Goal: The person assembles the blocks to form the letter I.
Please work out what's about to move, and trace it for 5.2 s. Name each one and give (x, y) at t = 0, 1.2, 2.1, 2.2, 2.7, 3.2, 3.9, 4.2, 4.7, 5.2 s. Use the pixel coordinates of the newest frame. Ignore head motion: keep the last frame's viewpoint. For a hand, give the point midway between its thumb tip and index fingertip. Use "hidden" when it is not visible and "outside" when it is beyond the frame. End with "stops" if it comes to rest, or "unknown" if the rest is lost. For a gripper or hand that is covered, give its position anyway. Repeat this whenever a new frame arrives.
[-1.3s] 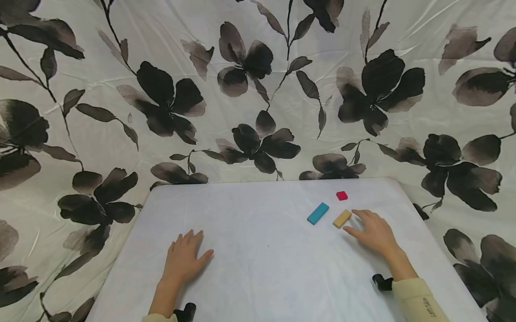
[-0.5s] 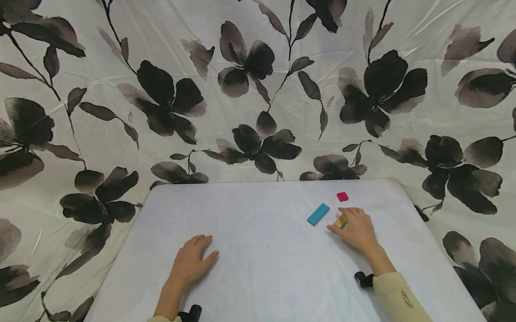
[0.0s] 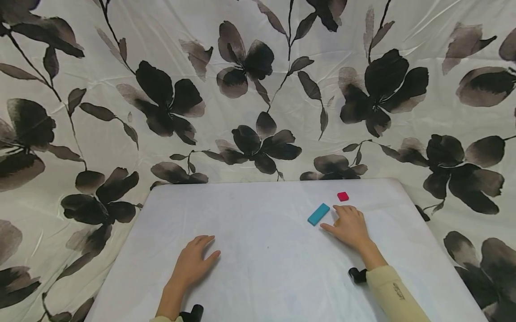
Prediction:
blue rectangular block: (318, 214) (319, 214) (319, 215) (318, 215) (314, 216) (306, 216) (291, 217) (287, 219) (282, 221) (276, 221)
left hand: (210, 243) (221, 242) (234, 238) (235, 237) (240, 236) (241, 236) (241, 238) (245, 239) (249, 237) (251, 235)
right hand: (319, 215) (314, 214) (311, 215) (311, 215) (307, 216) (298, 215) (284, 216) (280, 217) (274, 219) (268, 220)

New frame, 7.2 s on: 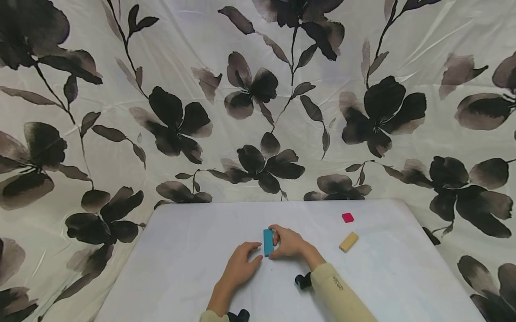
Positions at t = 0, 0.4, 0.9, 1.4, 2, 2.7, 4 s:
left hand: (254, 248) (255, 244) (256, 242) (258, 240) stops
right hand: (261, 241) (261, 241) (261, 241) (262, 240) (261, 240) (262, 241) (303, 231)

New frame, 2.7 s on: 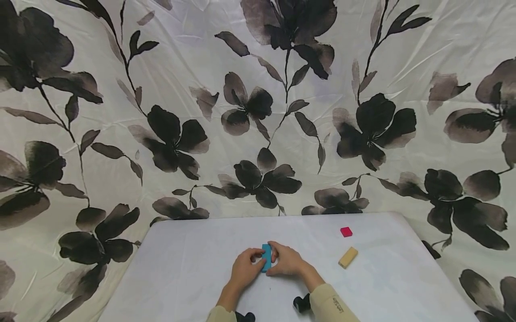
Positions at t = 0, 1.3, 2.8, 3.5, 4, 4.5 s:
right hand: (260, 256) (301, 245) (342, 251) stops

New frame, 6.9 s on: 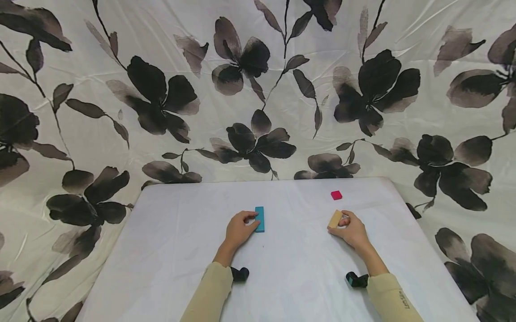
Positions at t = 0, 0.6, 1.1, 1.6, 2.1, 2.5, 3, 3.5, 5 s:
yellow rectangular block: (335, 219) (331, 220) (322, 223) (314, 227) (304, 231) (296, 235) (287, 238) (278, 241) (264, 244)
right hand: (328, 219) (323, 220) (314, 222) (306, 227) (295, 231) (288, 234) (278, 238) (270, 240) (256, 242)

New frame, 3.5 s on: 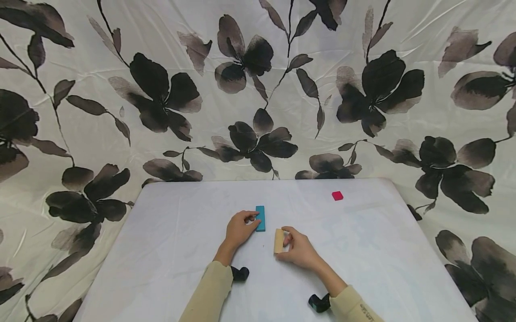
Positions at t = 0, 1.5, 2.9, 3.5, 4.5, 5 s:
yellow rectangular block: (279, 241) (265, 244) stops
right hand: (271, 240) (256, 242) stops

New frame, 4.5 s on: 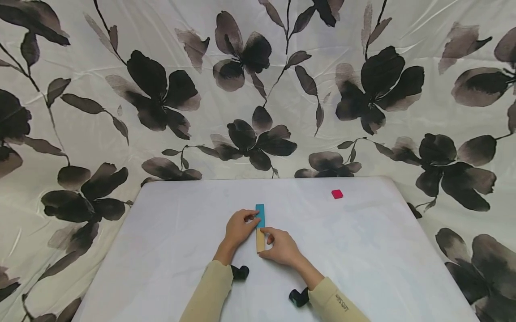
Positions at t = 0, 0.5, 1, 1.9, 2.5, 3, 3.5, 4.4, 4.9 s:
left hand: (252, 214) (252, 214) (252, 215) (252, 214) (252, 214) (252, 214) (252, 214) (250, 218) (251, 226)

